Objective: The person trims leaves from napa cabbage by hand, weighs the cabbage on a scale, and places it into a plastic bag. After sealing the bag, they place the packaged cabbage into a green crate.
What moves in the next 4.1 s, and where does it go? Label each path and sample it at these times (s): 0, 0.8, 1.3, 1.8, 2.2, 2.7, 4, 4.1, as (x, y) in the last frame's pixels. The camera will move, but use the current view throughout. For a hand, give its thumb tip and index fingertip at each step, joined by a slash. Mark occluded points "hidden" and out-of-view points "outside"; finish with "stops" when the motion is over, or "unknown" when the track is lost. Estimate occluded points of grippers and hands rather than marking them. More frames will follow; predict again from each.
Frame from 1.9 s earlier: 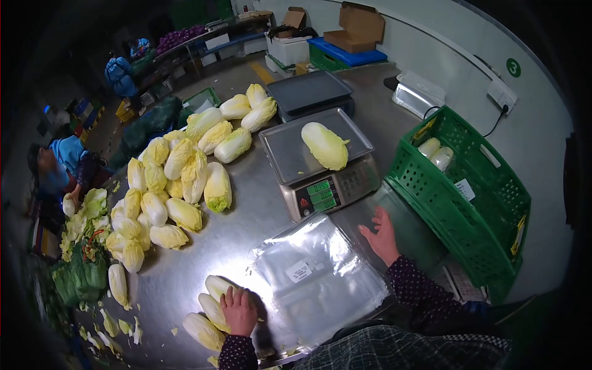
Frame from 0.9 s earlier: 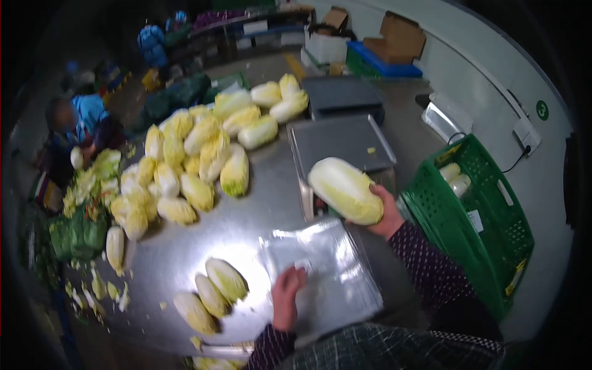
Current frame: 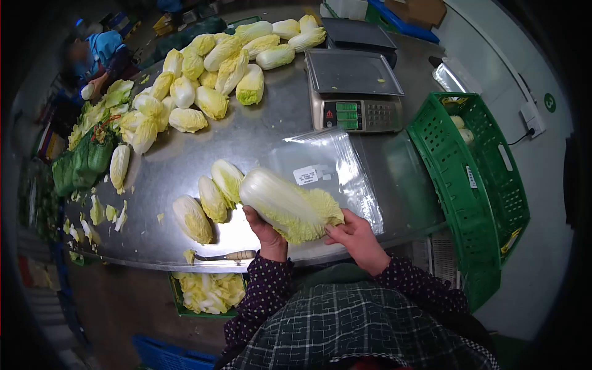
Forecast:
pale green napa cabbage: (280, 203) (305, 265) (266, 250) (371, 206) (367, 236) (357, 227) (357, 204) (356, 205)
clear plastic bag with label: (319, 185) (319, 185) (319, 185) (314, 188) (322, 197) (320, 185) (343, 191) (343, 192)
pale green cabbage leaf: (319, 211) (200, 243) (124, 318) hidden hidden hidden hidden hidden
left hand: (242, 210)/(262, 180) (302, 278)/(311, 240) (235, 252)/(246, 238) (326, 227)/(324, 205) (317, 228)/(318, 222) (309, 223)/(312, 218) unknown
right hand: (329, 228)/(323, 215) (207, 210)/(197, 203) (165, 262)/(144, 240) (384, 222)/(375, 203) (367, 249)/(376, 231) (355, 235)/(363, 217) (377, 217)/(372, 193) (375, 217)/(369, 195)

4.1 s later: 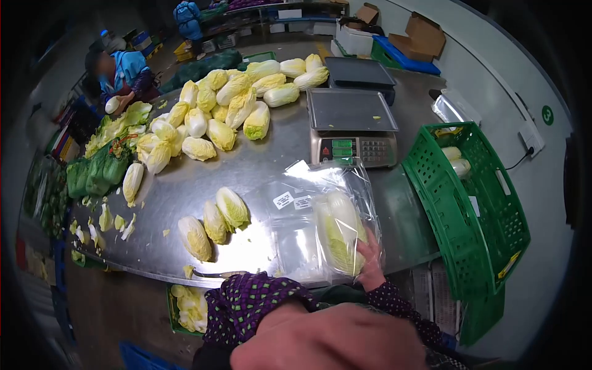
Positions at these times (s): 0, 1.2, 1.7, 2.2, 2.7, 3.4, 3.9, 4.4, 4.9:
pale green napa cabbage: (340, 232) (329, 210) (336, 219) (318, 220) (321, 239) (316, 254) stops
clear plastic bag with label: (333, 222) (342, 195) (354, 206) (326, 211) (325, 246) (317, 274) (325, 285) (324, 280) (327, 271)
left hand: outside (368, 256)/(379, 220) (337, 249)/(335, 238) (324, 281)/(320, 250) (305, 293)/(294, 275) (298, 326)/(308, 316) (291, 330)/(297, 325) (294, 325)/(298, 322) (292, 308)/(298, 296)
right hand: (356, 243)/(355, 224) (340, 240)/(351, 219) (344, 224)/(352, 210) (317, 233)/(347, 211) (325, 245)/(334, 232) (342, 314)/(345, 299) (379, 306)/(383, 302) (306, 332)/(311, 325) (377, 295)/(377, 277)

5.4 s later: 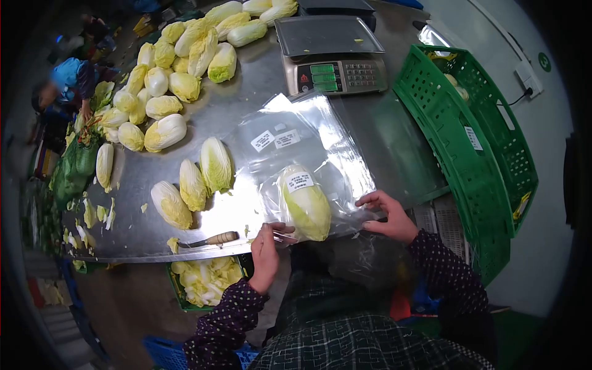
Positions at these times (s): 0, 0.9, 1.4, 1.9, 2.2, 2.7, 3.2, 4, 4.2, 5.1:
pale green napa cabbage: (304, 203) (279, 193) (480, 73) (470, 113) stops
large white-yellow napa cabbage: (166, 132) (166, 132) (166, 132) (166, 132) (165, 135) (195, 106) (328, 35) (333, 28) stops
yellow napa cabbage: (191, 38) (191, 38) (191, 38) (191, 38) (191, 38) (191, 38) (191, 38) (176, 50) (175, 61) (286, 16)
clear plastic bag with label: (313, 202) (282, 193) (481, 68) (470, 112) stops
left hand: (265, 225)/(285, 226) (276, 214)/(273, 199) (364, 163)/(365, 145) (283, 165)/(262, 162) (181, 146)/(170, 122) (186, 89)/(187, 85) (252, 55)/(235, 47) (172, 41)/(158, 43) (173, 65)/(160, 58) (286, 21)/(265, 16)
right hand: (364, 218)/(365, 207) (310, 195)/(305, 172) (491, 80)/(488, 80) (468, 110)/(464, 112) (470, 90)/(475, 81) (355, 141)/(358, 123) (341, 34)/(341, 34) (396, 94)/(400, 85) (393, 101)/(399, 91) (332, 41)/(353, 26)

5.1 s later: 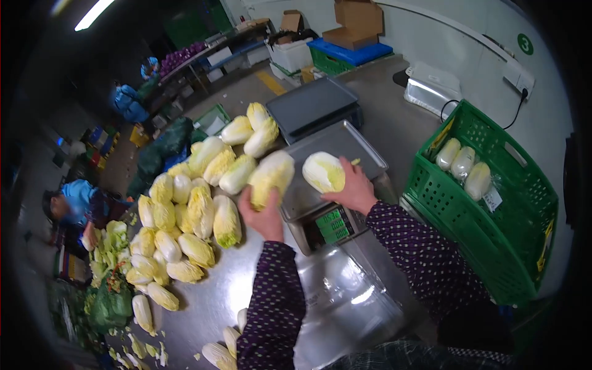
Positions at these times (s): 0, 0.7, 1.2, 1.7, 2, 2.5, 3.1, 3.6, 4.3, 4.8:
large white-yellow napa cabbage: (326, 173) (258, 341) outside outside outside outside outside outside outside outside
yellow napa cabbage: (271, 179) (306, 187) stops
left hand: (273, 192)/(249, 188) (228, 361)/(236, 324) outside/(208, 369) outside/(220, 369) outside/(243, 369) outside/(223, 368) outside/(219, 366) outside/(227, 369) outside outside
right hand: (329, 194)/(347, 160) (300, 351)/(289, 334) outside outside outside outside outside outside outside outside

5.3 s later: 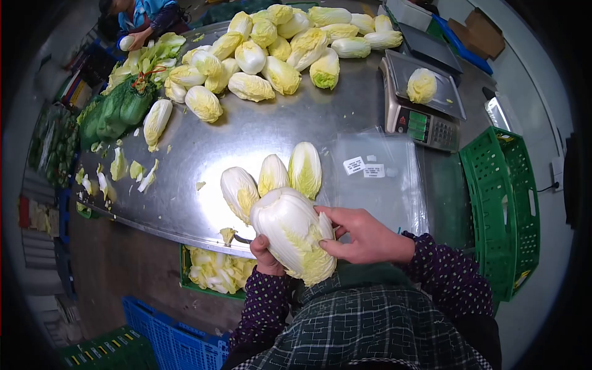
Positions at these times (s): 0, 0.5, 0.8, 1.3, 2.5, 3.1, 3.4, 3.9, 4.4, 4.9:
large white-yellow napa cabbage: (293, 234) (298, 230) (304, 234) (305, 241) (238, 277) (249, 232) (251, 227) (264, 234) (275, 252) (244, 242)
white-yellow cabbage leaf: hidden hidden hidden hidden hidden hidden hidden hidden (319, 249) (343, 189)
left hand: (263, 238)/(286, 201) (263, 230)/(286, 201) (266, 233)/(287, 204) (255, 220)/(292, 195) (211, 288)/(231, 248) (207, 244)/(234, 200) (215, 236)/(243, 194) (257, 242)/(260, 206) (261, 254)/(276, 219) (203, 246)/(240, 210)
right hand: (323, 248)/(314, 209) (332, 239)/(324, 206) (336, 234)/(323, 209) (318, 239)/(317, 199) (254, 282)/(233, 236) (298, 267)/(284, 222) (291, 243)/(286, 215) (289, 244)/(280, 206) (316, 232)/(298, 205) (339, 170)/(330, 156)

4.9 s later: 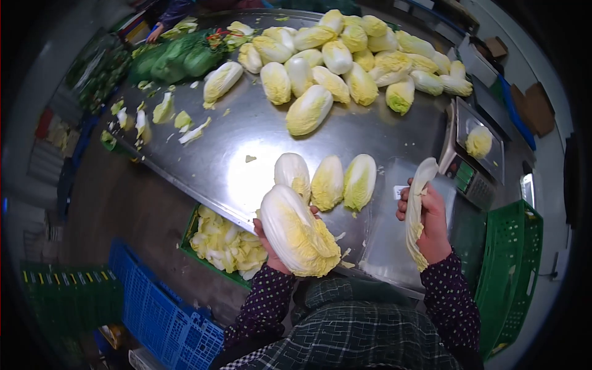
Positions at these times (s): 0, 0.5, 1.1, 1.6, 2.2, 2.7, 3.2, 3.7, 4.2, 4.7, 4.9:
large white-yellow napa cabbage: (298, 231) (310, 237) (416, 224) (509, 170) (512, 163) stops
yellow napa cabbage: (478, 142) (478, 142) (478, 142) (478, 142) (480, 141) (444, 231) (451, 247) (460, 248) (458, 247) (436, 241) (437, 232)
white-yellow cabbage leaf: (419, 211) (196, 222) hidden hidden hidden hidden hidden hidden hidden hidden hidden
left hand: (250, 221)/(299, 198) (253, 225)/(293, 202) (391, 212)/(389, 200) (426, 252)/(431, 232) (419, 259)/(427, 239) (430, 215)/(436, 214) (454, 250)/(444, 226) (449, 260)/(459, 249) (444, 259)/(451, 259) (428, 273)/(435, 271) (400, 284)/(405, 275)
right hand: (412, 194)/(406, 178) (326, 264)/(328, 213) (424, 245)/(413, 230) (505, 175)/(512, 181) (476, 137)/(488, 147) (437, 263)/(468, 233) (440, 277)/(464, 254) (444, 280)/(477, 253) (444, 278)/(477, 253) (430, 268)/(459, 242) (432, 262)/(454, 238)

